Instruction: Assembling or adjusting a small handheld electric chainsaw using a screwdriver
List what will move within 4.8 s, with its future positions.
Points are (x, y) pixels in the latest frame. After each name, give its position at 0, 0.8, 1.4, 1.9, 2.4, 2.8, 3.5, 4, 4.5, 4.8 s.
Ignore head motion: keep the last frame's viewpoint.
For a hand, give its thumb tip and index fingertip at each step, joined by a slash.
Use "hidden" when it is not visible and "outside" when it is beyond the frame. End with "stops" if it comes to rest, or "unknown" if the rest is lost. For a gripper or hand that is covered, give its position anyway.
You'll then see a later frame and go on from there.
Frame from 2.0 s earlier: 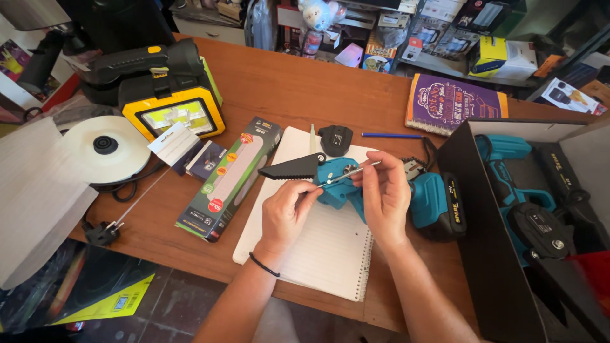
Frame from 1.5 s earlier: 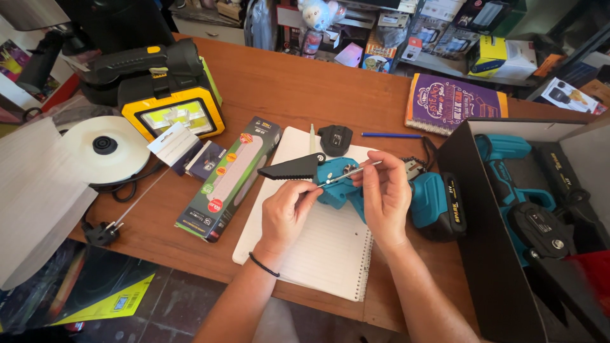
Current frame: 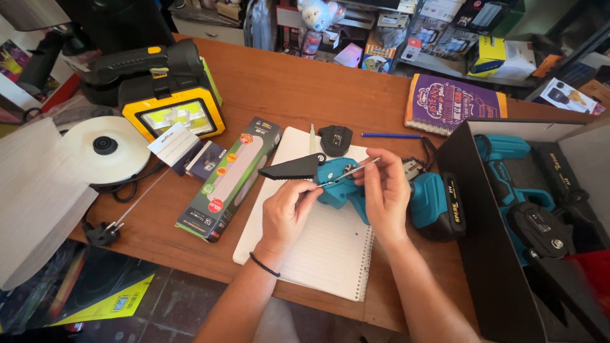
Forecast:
thin metal screwdriver: (359, 168) (359, 169) (359, 172) (356, 172) (363, 170) (353, 177) (354, 176) (354, 177) (358, 173) (356, 156)
right hand: (372, 165)/(368, 153) (371, 166)/(370, 153) (372, 168)/(370, 159) (366, 169)/(363, 160) (380, 167)/(370, 161) (375, 173)/(361, 170) (375, 171)/(360, 170) (374, 173)/(362, 171) (379, 165)/(369, 163) (370, 138)/(356, 143)

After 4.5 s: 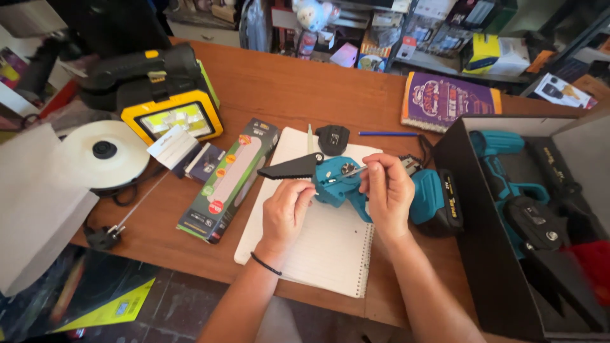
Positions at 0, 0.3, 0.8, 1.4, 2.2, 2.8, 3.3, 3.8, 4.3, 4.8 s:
thin metal screwdriver: (356, 171) (352, 155) (353, 153) (347, 154) (341, 171) (357, 186) (365, 179) (367, 179) (362, 179) (367, 175)
left hand: (312, 189)/(312, 187) (314, 195)/(311, 198) (327, 148)/(325, 153) (326, 148)/(345, 141) (324, 150)/(340, 143) (324, 150)/(338, 144) (329, 152)/(341, 143) stops
right hand: (376, 163)/(365, 162) (366, 137)/(353, 142) (357, 136)/(350, 145) (352, 137)/(347, 147) (353, 164)/(349, 166) (356, 189)/(352, 183) (382, 182)/(369, 177) (381, 180)/(368, 178) (376, 182)/(364, 178) (383, 179)/(370, 174)

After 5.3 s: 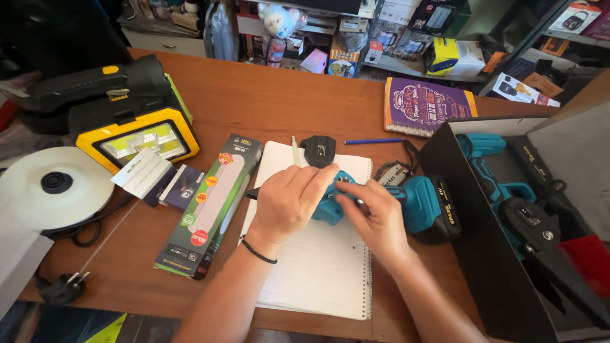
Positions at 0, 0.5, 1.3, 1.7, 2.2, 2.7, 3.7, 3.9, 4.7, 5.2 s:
thin metal screwdriver: (353, 198) (341, 188) (344, 176) (354, 170) (350, 172) (348, 172) (348, 172) (345, 172) (341, 175) (342, 176)
left hand: (330, 173)/(337, 165) (325, 173)/(334, 165) (325, 170)/(337, 165) (328, 170)/(333, 166) (324, 209)/(323, 203) (318, 206)/(319, 202) (316, 203)/(314, 202) (317, 202)/(315, 202) (308, 204)/(311, 202) (314, 205)/(315, 199)
right hand: (340, 200)/(338, 186) (333, 198)/(338, 189) (331, 195)/(341, 194) (340, 194)/(343, 191) (338, 193)/(341, 193) (336, 192)/(341, 193) (335, 192)/(341, 193) (334, 194)/(339, 195) (329, 193)/(337, 192) (328, 193)/(337, 194)

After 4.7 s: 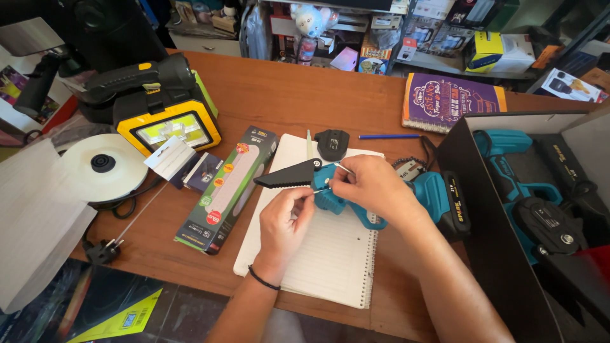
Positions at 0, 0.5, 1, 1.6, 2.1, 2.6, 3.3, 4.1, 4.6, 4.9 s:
thin metal screwdriver: (344, 169) (345, 169) (349, 168) (349, 167) (350, 167) (350, 168) (349, 169) (354, 166) (361, 160) (360, 166)
right hand: (331, 185)/(340, 185) (330, 185)/(341, 187) (334, 184)/(343, 186) (336, 185)/(345, 186) (336, 185)/(343, 186) (338, 186)/(345, 187) (338, 188)/(343, 189) (342, 185)/(347, 185) (345, 163)/(348, 170) (358, 148)/(359, 169)

